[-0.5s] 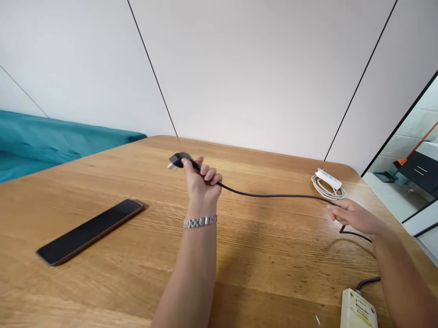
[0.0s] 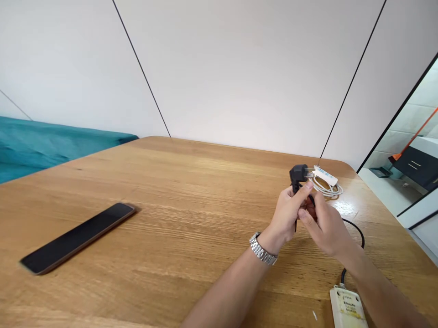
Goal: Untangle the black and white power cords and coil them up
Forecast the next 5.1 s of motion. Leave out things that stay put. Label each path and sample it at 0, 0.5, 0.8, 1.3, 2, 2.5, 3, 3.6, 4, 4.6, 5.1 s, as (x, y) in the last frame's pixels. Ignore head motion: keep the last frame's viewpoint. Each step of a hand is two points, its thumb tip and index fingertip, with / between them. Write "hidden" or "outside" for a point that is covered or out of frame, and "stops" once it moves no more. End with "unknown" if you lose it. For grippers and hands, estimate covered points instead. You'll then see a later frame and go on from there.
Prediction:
cream power strip with black cord: (348, 308) (334, 323) (329, 300) (315, 304) (280, 267) (311, 217) (312, 229) (305, 242) (302, 231) (302, 229) (302, 235)
left hand: (316, 181)/(302, 199) (199, 143)/(195, 169) (238, 154)/(224, 178) (311, 184)/(295, 200) (231, 155)/(235, 168) (290, 176)/(275, 186) (298, 191)/(292, 198) (308, 227)/(304, 221) (301, 248)/(298, 231) (298, 252)/(299, 235) (291, 245)/(299, 228)
right hand: (300, 207)/(308, 209) (295, 229)/(307, 236) (314, 189)/(322, 199) (285, 216)/(294, 206) (263, 251)/(270, 232) (294, 203)/(303, 196) (299, 197)/(300, 196) (291, 211)/(297, 216) (293, 211)/(295, 216) (295, 215)/(291, 210) (297, 216)/(293, 213)

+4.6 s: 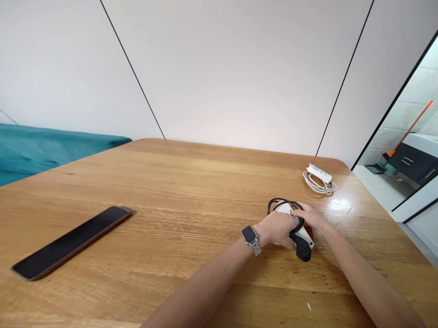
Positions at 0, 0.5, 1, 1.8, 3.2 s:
cream power strip with black cord: (296, 226) (297, 232) (299, 236) (298, 238) (294, 233)
small white power strip with white cord: (319, 174) (319, 174) (319, 174) (319, 174) (311, 180)
left hand: (293, 249)/(294, 232) (287, 242)/(294, 225) (288, 245)/(303, 223) (305, 259)/(306, 228) (306, 165)/(297, 176)
right hand: (290, 213)/(286, 209) (292, 214)/(288, 211) (289, 205)/(285, 209) (315, 188)/(316, 187) (322, 161)/(320, 165)

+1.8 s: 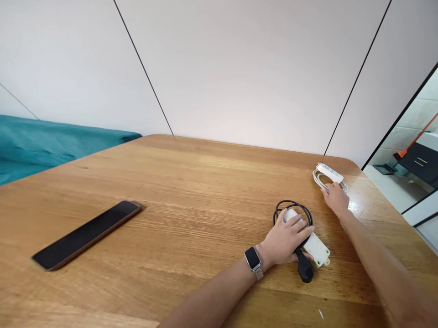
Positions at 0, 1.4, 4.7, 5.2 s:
cream power strip with black cord: (308, 240) (308, 236) (302, 246) (356, 230)
small white power strip with white cord: (329, 174) (323, 180) (326, 196) (327, 186)
left hand: (315, 262)/(315, 230) (322, 164)/(310, 175) unknown
right hand: (323, 188)/(324, 187) (339, 160)/(335, 164) (195, 299)/(166, 319) (294, 226)/(309, 236)

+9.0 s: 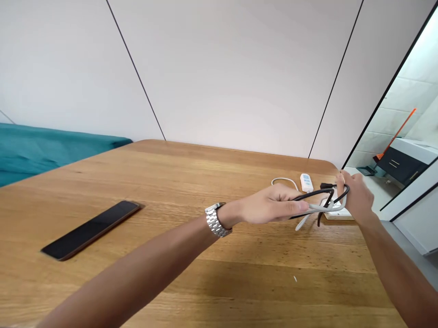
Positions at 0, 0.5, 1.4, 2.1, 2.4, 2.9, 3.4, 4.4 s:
cream power strip with black cord: (338, 210) (335, 211) (322, 213) (317, 212) (312, 197) (277, 198) (265, 190) (198, 164)
small white power strip with white cord: (307, 183) (298, 185) (294, 186) (290, 186) (289, 187) (260, 181) (253, 174) (165, 169)
left hand: (313, 206)/(287, 216) (280, 186)/(270, 198) (275, 190)/(280, 198) (256, 174)/(256, 173) (266, 175)/(265, 176) (286, 203)/(281, 195) (266, 198)/(267, 189) (198, 181)/(187, 178)
right hand: (337, 177)/(336, 177) (303, 191)/(290, 201) (275, 196)/(267, 199) (331, 227)/(338, 217) (325, 202)/(319, 193) (288, 197)/(283, 194) (293, 211)/(288, 213) (293, 209)/(288, 211)

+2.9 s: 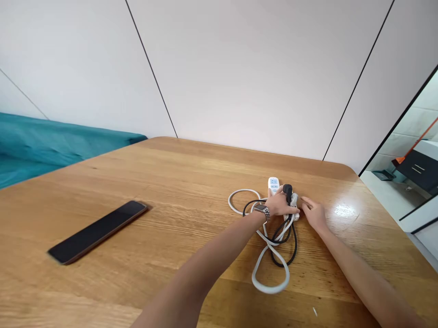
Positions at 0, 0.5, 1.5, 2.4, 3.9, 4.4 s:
cream power strip with black cord: (292, 206) (278, 196) (206, 164) (206, 157) stops
small white power strip with white cord: (274, 186) (266, 178) (172, 168) (176, 159) stops
left hand: (300, 211)/(294, 200) (277, 203)/(279, 193) (207, 180)/(195, 177) (218, 184)/(215, 173) (273, 235)/(264, 241) (273, 232)/(266, 238)
right hand: (302, 203)/(296, 199) (308, 220)/(302, 221) (308, 217)/(302, 219) (314, 209)/(311, 212) (303, 222)/(310, 236) (296, 227)/(307, 240)

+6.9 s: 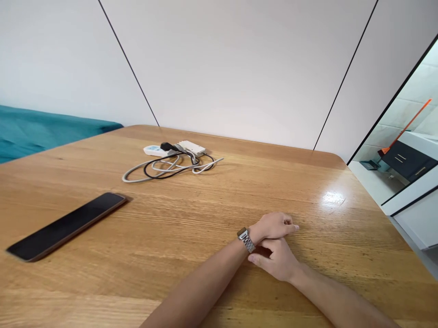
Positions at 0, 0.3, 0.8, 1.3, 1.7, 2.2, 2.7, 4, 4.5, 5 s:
cream power strip with black cord: (192, 148) (192, 148) (192, 148) (192, 148) (192, 148) (192, 148) (192, 148) (192, 148) (226, 160) (247, 167)
small white power strip with white cord: (155, 150) (155, 150) (155, 150) (155, 150) (155, 150) (155, 150) (155, 150) (155, 150) (200, 168) (212, 173)
left hand: (299, 228)/(290, 235) (287, 213)/(289, 211) (281, 220)/(281, 200) (282, 220)/(280, 201) unknown
right hand: (246, 261)/(252, 259) (272, 226)/(268, 224) (283, 211)/(282, 216) (283, 210)/(282, 217) (283, 210)/(282, 217) (282, 210)/(282, 217) (282, 210)/(282, 217) (281, 209)/(282, 218) (280, 209)/(280, 216) (272, 220)/(266, 213)

